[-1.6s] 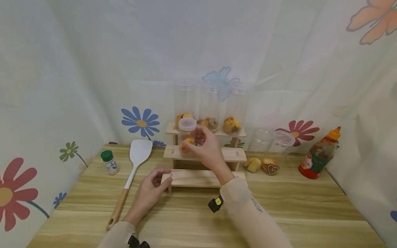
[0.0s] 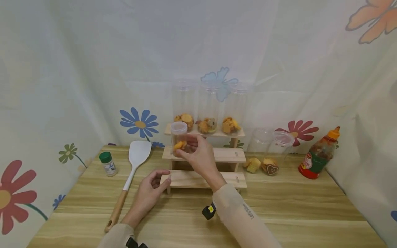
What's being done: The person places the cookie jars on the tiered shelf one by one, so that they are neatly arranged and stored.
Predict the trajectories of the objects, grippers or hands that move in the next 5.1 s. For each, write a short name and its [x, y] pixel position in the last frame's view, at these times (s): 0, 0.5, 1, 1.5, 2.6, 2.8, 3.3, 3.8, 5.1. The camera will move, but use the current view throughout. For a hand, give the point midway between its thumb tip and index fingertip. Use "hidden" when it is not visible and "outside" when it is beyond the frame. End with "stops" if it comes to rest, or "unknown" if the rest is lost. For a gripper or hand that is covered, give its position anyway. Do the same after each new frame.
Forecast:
clear jar with heart-shaped cookie: [277, 154] [277, 154] [277, 154] [277, 154] [277, 154] [277, 154] [276, 154] [277, 153] [288, 142]
right hand: [177, 143] [196, 139] [225, 134] [258, 132] [283, 137] [280, 139] [273, 147] [269, 152] [278, 140]

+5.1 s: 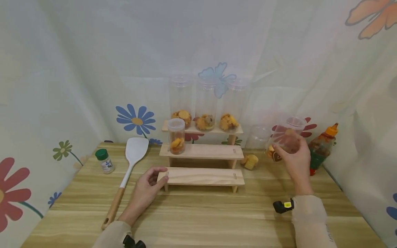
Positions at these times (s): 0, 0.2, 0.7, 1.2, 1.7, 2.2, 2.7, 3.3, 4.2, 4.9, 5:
clear jar with heart-shaped cookie: [286, 139] [287, 137] [287, 131] [277, 130] [251, 133] [217, 132] [205, 133] stops
right hand: [276, 137] [278, 135] [277, 129] [268, 128] [242, 130] [211, 133] [201, 133] [200, 135] [207, 137] [258, 130] [260, 130]

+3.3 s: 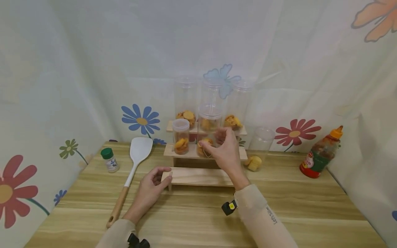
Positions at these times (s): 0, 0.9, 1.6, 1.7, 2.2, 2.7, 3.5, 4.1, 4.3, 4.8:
clear jar with yellow cookies: [259, 149] [259, 149] [259, 149] [259, 149] [259, 149] [259, 149] [259, 148] [259, 149] [259, 149] [267, 140]
right hand: [204, 136] [211, 137] [262, 131] [264, 131] [262, 138] [259, 143] [254, 147] [253, 147] [253, 147] [261, 138]

